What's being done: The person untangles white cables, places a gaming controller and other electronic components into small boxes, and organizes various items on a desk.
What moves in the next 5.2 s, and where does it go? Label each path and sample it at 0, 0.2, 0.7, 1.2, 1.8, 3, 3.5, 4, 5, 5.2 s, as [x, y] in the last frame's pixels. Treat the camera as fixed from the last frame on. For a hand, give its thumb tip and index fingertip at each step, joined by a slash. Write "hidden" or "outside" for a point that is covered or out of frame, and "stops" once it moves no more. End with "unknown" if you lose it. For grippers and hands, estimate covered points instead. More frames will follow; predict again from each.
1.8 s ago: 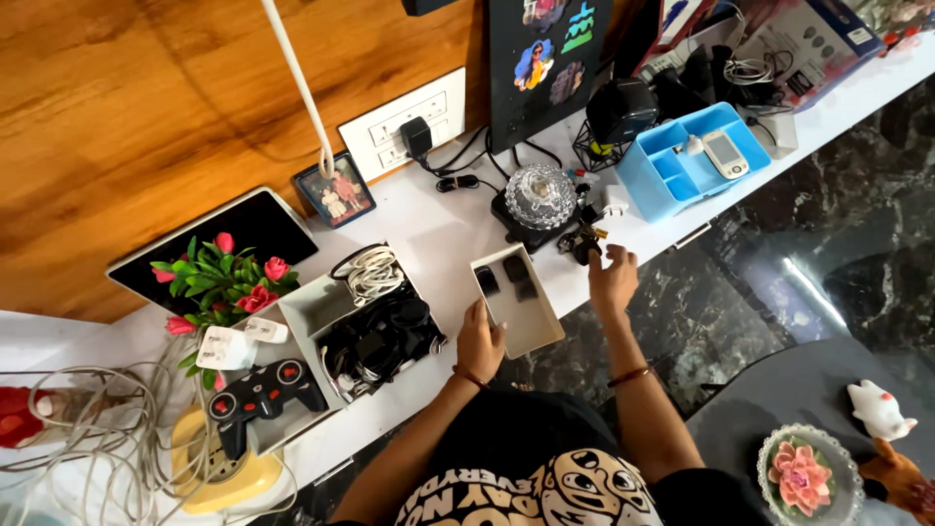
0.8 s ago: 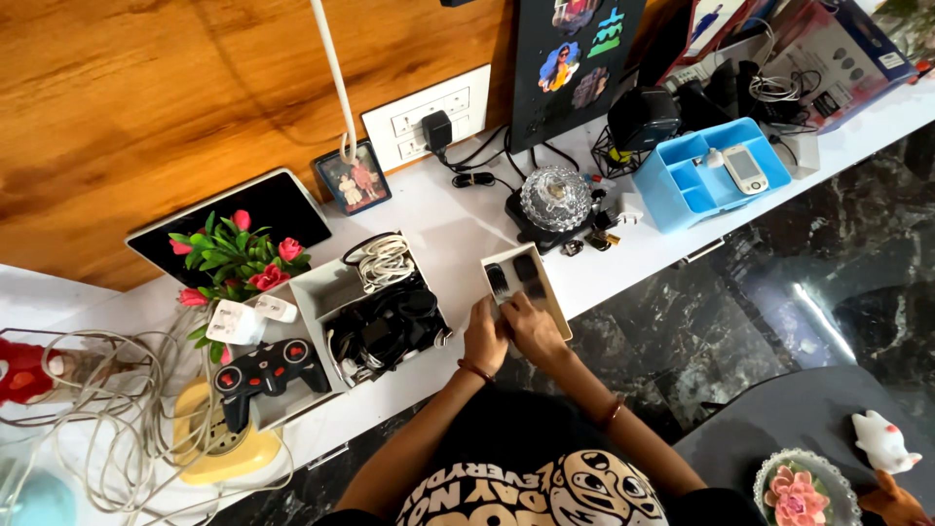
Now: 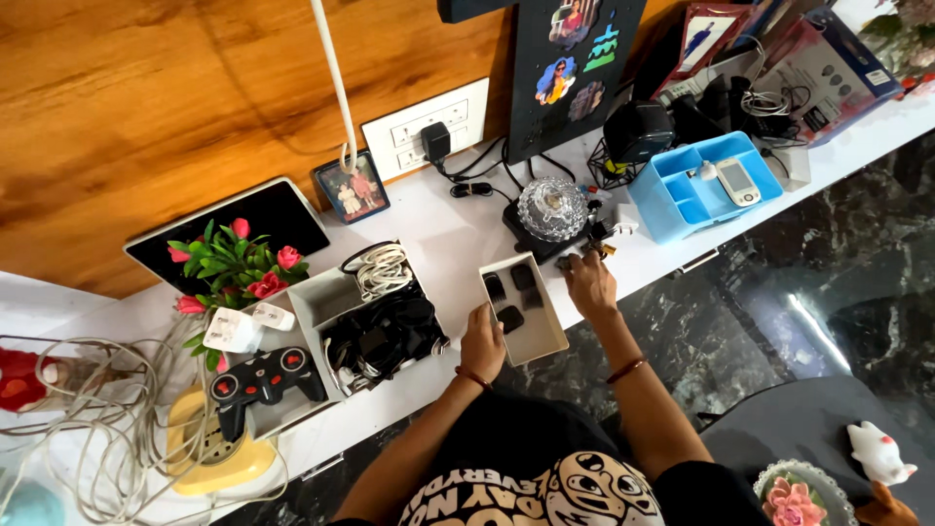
small metallic connector: [565, 263] [557, 276] [566, 283] [540, 284] [510, 287] [512, 281] [512, 281] [512, 281] hidden hidden
small flat black device: [595, 247] [595, 247] [595, 247] [595, 247] [595, 247] [586, 264] [523, 298] [521, 300] hidden hidden
small yellow-gold tube: [608, 248] [608, 248] [608, 248] [608, 248] [608, 248] [608, 248] [608, 248] [608, 248] [579, 260] [568, 272]
left hand: [501, 323]/[489, 302] [501, 322]/[489, 296] [528, 346]/[506, 341] [515, 342]/[507, 324] [513, 344]/[505, 322] [517, 337]/[504, 321] [518, 343]/[512, 310] [515, 346]/[515, 312] [521, 339]/[512, 314] [522, 338]/[513, 317]
right hand: [568, 273]/[571, 258] [560, 285]/[570, 281] [560, 287]/[569, 281] [510, 287]/[507, 272] [524, 285]/[517, 275] [599, 269]/[595, 264] [529, 296]/[532, 292] [523, 307]/[527, 309] [578, 265]/[578, 249] [582, 261]/[586, 254]

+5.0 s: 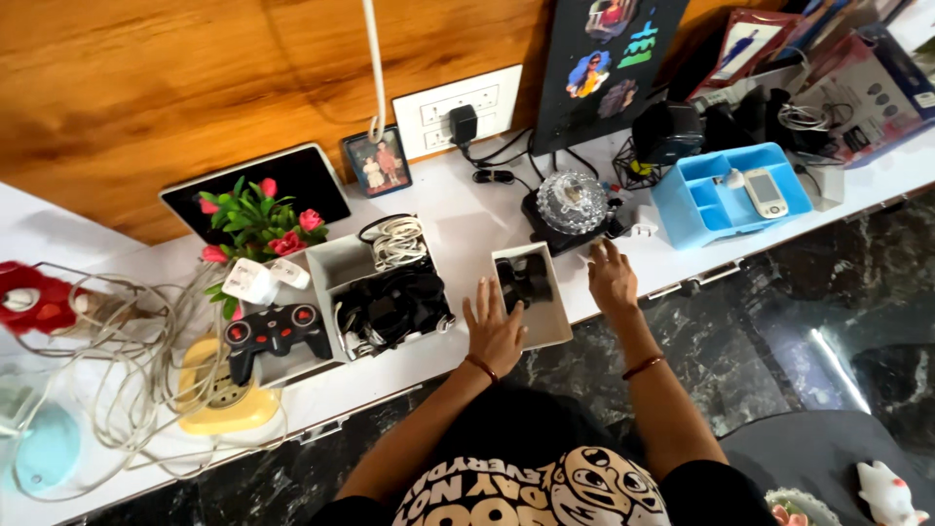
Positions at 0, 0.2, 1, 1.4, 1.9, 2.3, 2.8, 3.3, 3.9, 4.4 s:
small yellow-gold tube: [593, 257] [580, 268] [523, 313] [519, 313] [439, 272] [281, 279] [272, 279] [282, 285] stops
oblong black gadget: [614, 229] [614, 229] [614, 229] [614, 229] [614, 229] [614, 229] [614, 229] [614, 229] [625, 229] [596, 247]
left hand: [525, 329]/[520, 304] [526, 328]/[520, 306] [513, 327]/[504, 298] [511, 334]/[498, 302] [499, 333]/[489, 304] [471, 336]/[465, 312] [475, 344]/[476, 321] [511, 334]/[509, 310] [532, 327]/[512, 291] [531, 326]/[515, 293]
right hand: [593, 265]/[594, 248] [597, 262]/[602, 255] [525, 316]/[525, 302] [520, 316]/[523, 302] [442, 278]/[442, 259] [278, 289]/[266, 281] [277, 285]/[252, 273] [532, 254]/[531, 243] [617, 235]/[638, 219] [597, 256]/[602, 243]

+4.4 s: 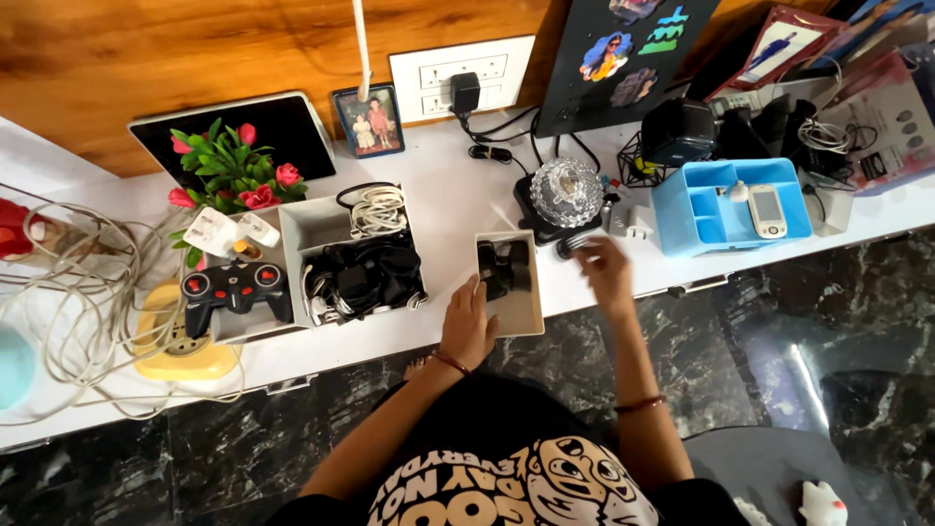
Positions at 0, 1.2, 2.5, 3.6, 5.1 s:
oblong black gadget: [576, 245] [515, 296] stops
white plug charger: [640, 224] [640, 224] [426, 269] [266, 228] [245, 239]
left hand: [496, 318]/[483, 282] [493, 321]/[483, 282] [410, 300]/[381, 258] [192, 305]/[151, 264] [167, 279]/[141, 256]
right hand: [575, 255]/[582, 243] [562, 264]/[569, 257] [408, 279]/[404, 262] [237, 250]/[239, 221] [248, 248]/[248, 230]

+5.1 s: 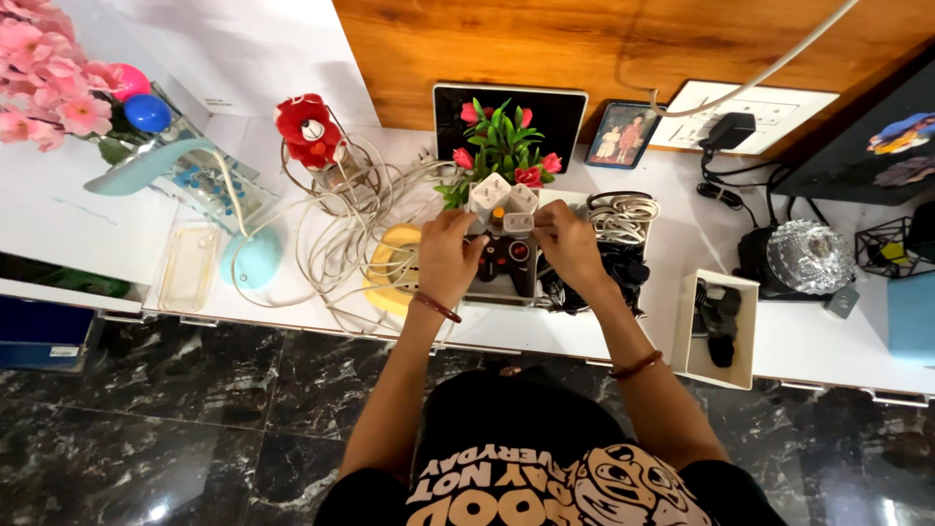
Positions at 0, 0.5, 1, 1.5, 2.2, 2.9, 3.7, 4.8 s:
slim black USB stick: hidden hidden hidden hidden [891, 309] [736, 343] [724, 344] hidden
small black dongle: hidden hidden hidden hidden [855, 306] [855, 306] [852, 305] [707, 341]
left hand: [483, 241]/[475, 216] [537, 259]/[536, 239] [715, 384]/[727, 353] [726, 392]/[712, 372] [729, 380]/[708, 366] [709, 361]/[711, 335] [705, 362]/[708, 329] [723, 383]/[703, 354]
right hand: [536, 232]/[543, 218] [659, 294]/[668, 282] [849, 359]/[865, 353] [862, 315]/[871, 282] [886, 316]/[921, 305] [744, 346]/[741, 331] [856, 322]/[859, 306] [728, 349]/[729, 349]

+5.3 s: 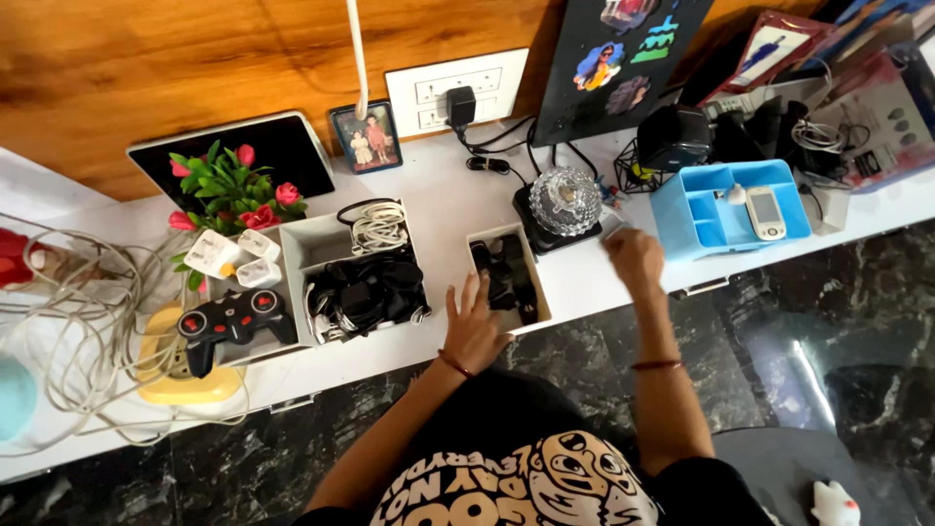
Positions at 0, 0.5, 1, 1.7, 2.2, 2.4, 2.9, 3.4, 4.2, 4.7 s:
small blue packet: [608, 194] [613, 218] [619, 248] [514, 312] [524, 325] stops
small grey rectangular case: [612, 224] [612, 224] [612, 224] [612, 224] [612, 224] [625, 238] [592, 275] [528, 302] [546, 291] [546, 291]
left hand: [510, 340]/[495, 324] [517, 332]/[493, 311] [516, 330]/[491, 289] [501, 341]/[498, 313] [512, 340]/[501, 305] stops
right hand: [604, 239]/[612, 242] [612, 203]/[610, 195] [629, 251]/[631, 247] [515, 305]/[513, 306] [604, 260]/[606, 252] [617, 239]/[643, 215] [581, 277]/[585, 266] [525, 295]/[528, 291] [558, 263]/[565, 270] [618, 216]/[620, 191]

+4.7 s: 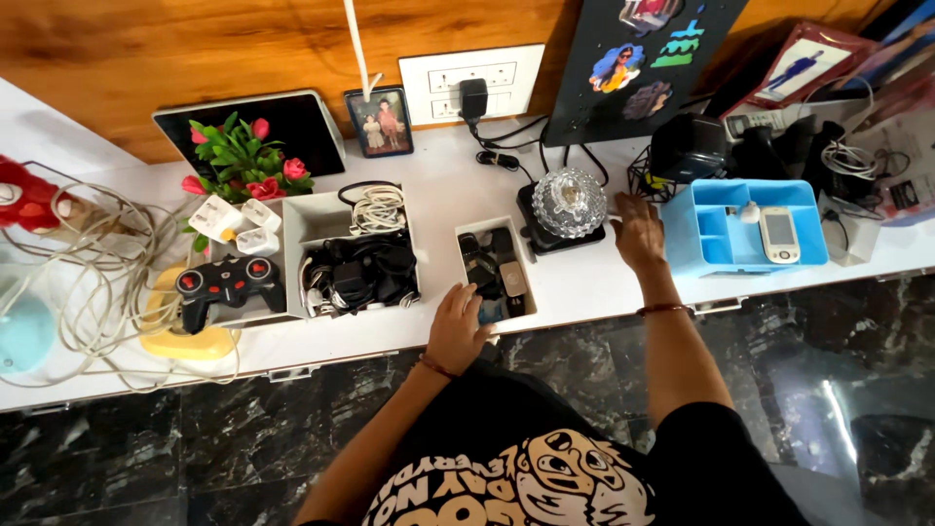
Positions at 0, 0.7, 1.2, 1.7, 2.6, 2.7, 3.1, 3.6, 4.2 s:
small white cardboard box: [495, 272] [485, 274] [473, 279] stops
small red-capped item: hidden hidden [588, 295] hidden hidden hidden [546, 289] [516, 303] [577, 298]
thin grey metal stick: hidden hidden hidden [533, 269] [538, 274] [539, 275] [541, 271] [508, 274] [558, 270]
left hand: [493, 326]/[477, 297] [486, 330]/[469, 302] [510, 259]/[508, 248] [517, 256]/[518, 232] [506, 227]/[504, 233] [507, 227]/[506, 232] [499, 240]/[504, 238] [504, 278]/[500, 274] [551, 272]/[549, 269]
right hand: [615, 222]/[619, 196] [605, 261]/[610, 262] [599, 285]/[585, 273] [527, 274]/[535, 264] [540, 287]/[544, 288] [541, 289]/[543, 289] [543, 287]/[541, 288] [504, 300]/[499, 293] [580, 299]/[570, 297]

